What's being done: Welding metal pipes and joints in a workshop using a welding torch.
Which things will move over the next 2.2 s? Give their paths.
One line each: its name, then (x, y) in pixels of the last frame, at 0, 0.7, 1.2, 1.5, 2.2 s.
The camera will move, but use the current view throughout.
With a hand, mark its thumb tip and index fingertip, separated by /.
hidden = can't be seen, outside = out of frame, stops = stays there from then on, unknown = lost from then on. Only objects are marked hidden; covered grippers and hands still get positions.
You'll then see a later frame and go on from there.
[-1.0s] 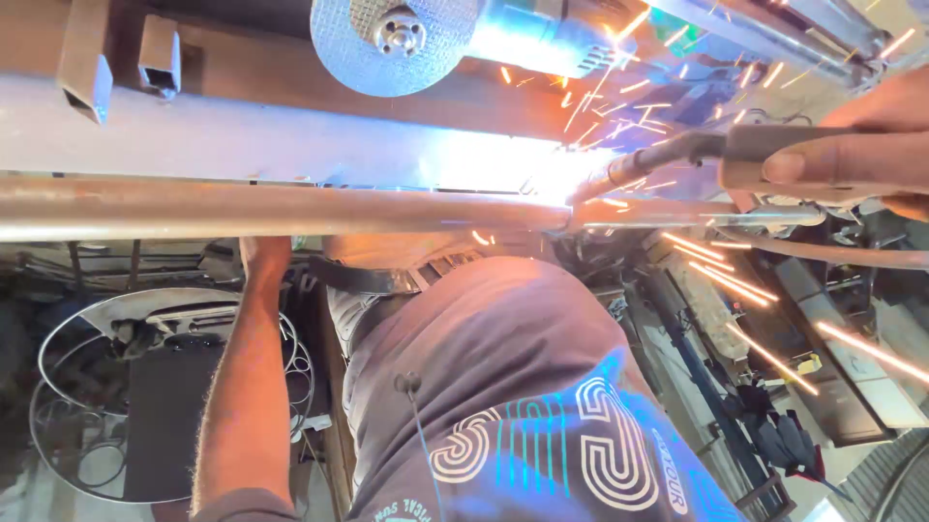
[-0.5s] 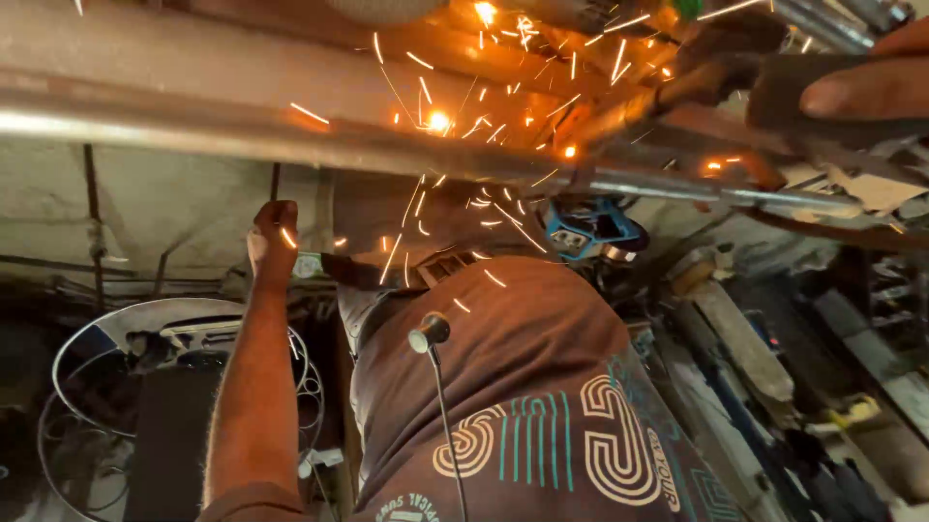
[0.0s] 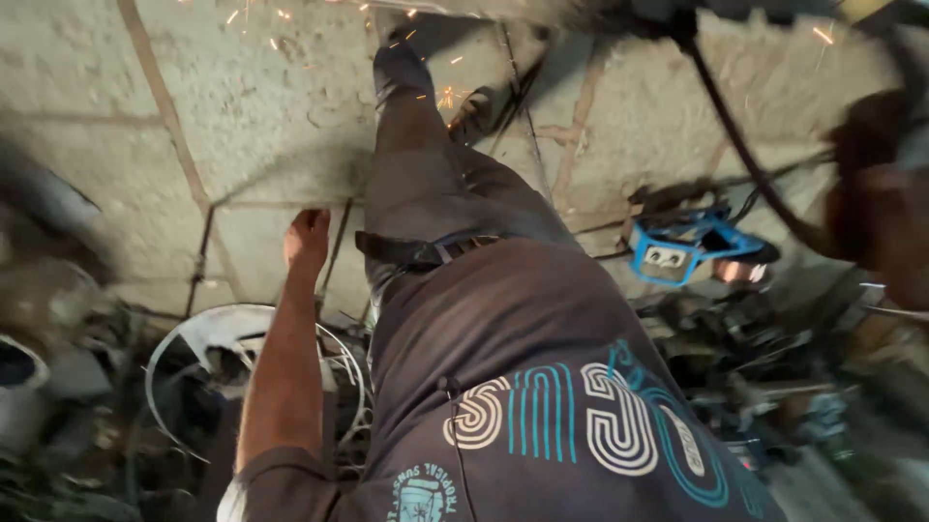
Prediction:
welding torch with black handle and cable: hidden (561, 114) (545, 113) (540, 103) (517, 83)
left hand: (327, 215)/(324, 217) (293, 223)/(285, 220) (281, 247)/(275, 246) (289, 196)/(281, 190) (277, 108)/(267, 109)

